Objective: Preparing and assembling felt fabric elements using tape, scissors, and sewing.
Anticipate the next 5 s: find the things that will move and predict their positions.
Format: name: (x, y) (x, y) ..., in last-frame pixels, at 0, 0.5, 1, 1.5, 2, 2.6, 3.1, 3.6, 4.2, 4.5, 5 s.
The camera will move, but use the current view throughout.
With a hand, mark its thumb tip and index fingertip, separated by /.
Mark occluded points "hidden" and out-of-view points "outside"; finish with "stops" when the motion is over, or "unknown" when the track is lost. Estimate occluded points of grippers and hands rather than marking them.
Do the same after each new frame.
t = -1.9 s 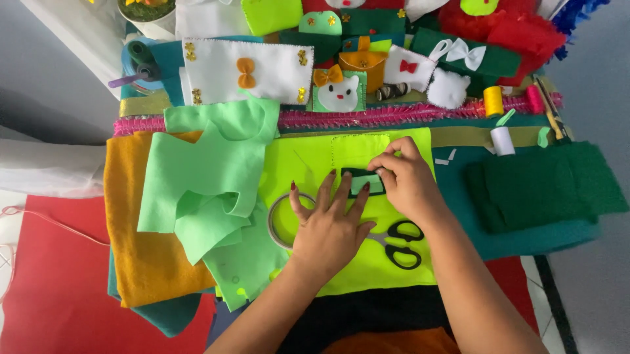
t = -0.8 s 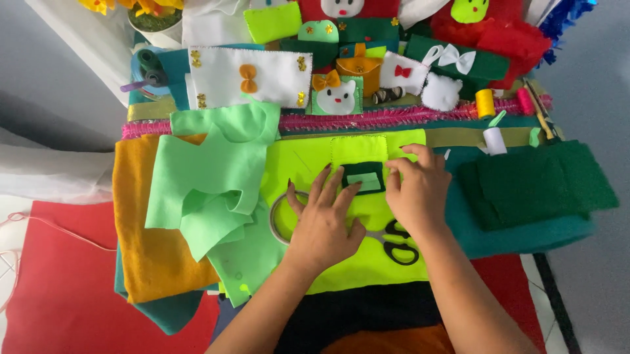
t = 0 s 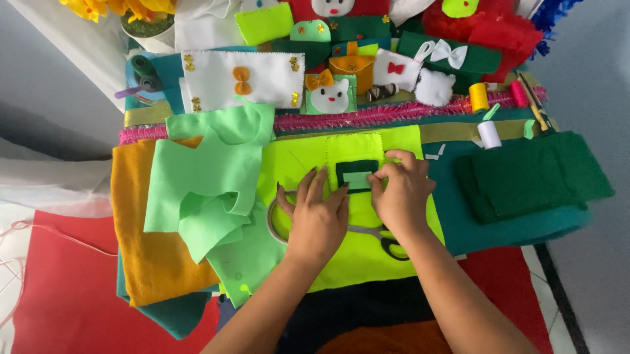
roll of white tape: (289, 216) (293, 215) (307, 226) (327, 231) (330, 234) (330, 233) (330, 235) (333, 234) (341, 251) (341, 250) (329, 250)
black-handled scissors: (384, 235) (384, 235) (392, 236) (400, 238) (430, 242) (430, 242) (430, 242) (430, 242) (430, 242) (430, 242) (413, 239)
left hand: (343, 199)/(346, 193) (316, 206)/(308, 232) (318, 241)/(299, 191) (334, 252)/(322, 203) (341, 253)/(323, 204) (342, 254)/(323, 205) (341, 256)/(321, 207) (347, 259)/(325, 204) (361, 280)/(349, 228) (361, 275)/(341, 221) (348, 274)/(334, 221)
right hand: (374, 179)/(380, 182) (436, 178)/(439, 198) (405, 251)/(405, 227) (394, 210)/(380, 189) (348, 210)/(353, 182) (339, 226)/(344, 184) (346, 216)/(338, 186) (386, 207)/(374, 193) (358, 249)/(352, 232) (374, 242)/(371, 237) (423, 262)/(433, 218)

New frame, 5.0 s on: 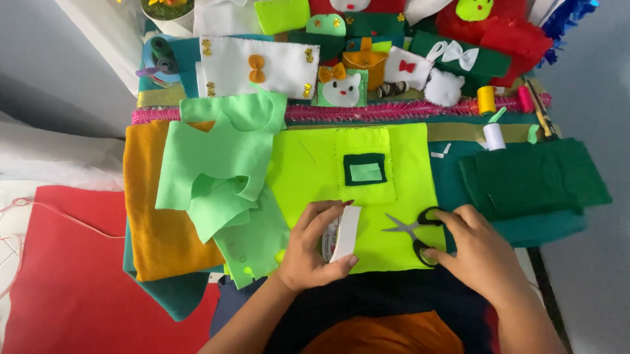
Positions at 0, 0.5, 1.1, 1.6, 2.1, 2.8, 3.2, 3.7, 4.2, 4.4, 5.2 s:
roll of white tape: (337, 236) (332, 235) (334, 228) (334, 229) (333, 228) (314, 215) (302, 205) stops
black-handled scissors: (416, 232) (431, 226) (391, 231) (390, 226) (390, 223) (447, 188) (474, 180) stops
small mint green felt rectangle: (365, 172) (365, 172) (365, 172) (365, 172) (365, 172) (365, 172) (365, 172) (366, 173) (431, 174) stops
small white piece of tape: hidden hidden hidden hidden (356, 204) (326, 174) (359, 195) (381, 241) (370, 210) (380, 198) (374, 167)
left hand: (354, 258)/(344, 208) (348, 251)/(345, 213) (355, 253)/(350, 199) (356, 253)/(352, 200) (356, 254)/(352, 200) (335, 238)/(328, 173) (371, 232)/(355, 194) (385, 269)/(384, 238) (364, 231)/(364, 207) (373, 218)/(374, 195) (371, 219)/(370, 186)
right hand: (425, 256)/(436, 214) (441, 248)/(441, 229) (388, 257)/(377, 231) (388, 250)/(374, 225) (386, 247)/(382, 231) (453, 217)/(462, 176) (410, 179)/(403, 168) (370, 179)/(374, 166) (438, 175)/(443, 159) (395, 201)/(392, 187) (380, 164)/(374, 160)

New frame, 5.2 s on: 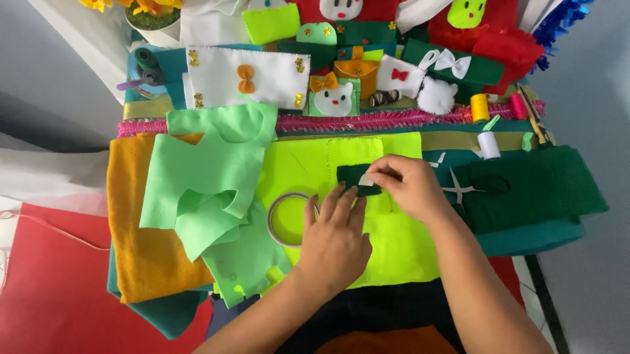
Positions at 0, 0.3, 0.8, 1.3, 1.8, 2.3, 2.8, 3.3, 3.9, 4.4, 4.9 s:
lime felt pouch with dark green patch: (356, 174) (356, 174) (356, 174) (356, 174) (356, 174) (356, 174) (360, 172) (378, 184) (377, 187) stops
small white piece of tape: (366, 180) (363, 183) (358, 184) (358, 183) (357, 182) (356, 181) (367, 187) (380, 193) (377, 206) (377, 204) hidden
left hand: (364, 234)/(362, 199) (365, 241)/(364, 201) (367, 243)/(367, 202) (368, 243)/(366, 201) (358, 230)/(351, 178) (340, 191)/(312, 145) (366, 180)/(326, 136) (365, 187)/(362, 176) (358, 203)/(364, 201) (355, 200)/(361, 193) (356, 205)/(347, 182)
right hand: (372, 176)/(366, 172) (367, 178)/(366, 180) (361, 179)/(364, 180) (357, 181)/(371, 167) (361, 215)/(349, 187) (351, 217)/(356, 178) (363, 207)/(367, 171) (393, 195)/(428, 165) (376, 201)/(380, 202) (375, 207)/(374, 214) (378, 207)/(373, 214)

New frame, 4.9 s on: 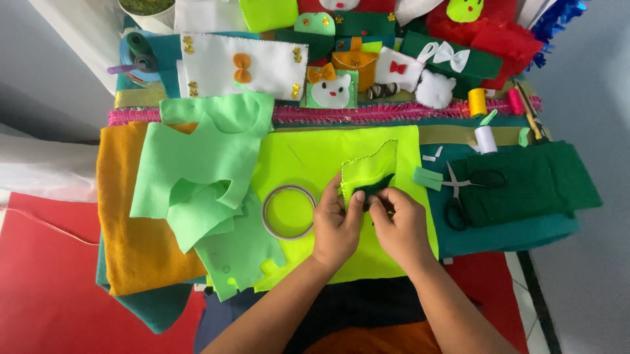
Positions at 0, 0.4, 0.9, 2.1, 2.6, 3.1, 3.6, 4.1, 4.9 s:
left hand: (353, 198)/(344, 174) (352, 199)/(338, 174) (361, 202)/(347, 168) (359, 199)/(339, 165) (365, 204)/(354, 171) (364, 204)/(352, 171) (363, 201)/(347, 169) (367, 206)/(359, 172) (362, 202)/(345, 167)

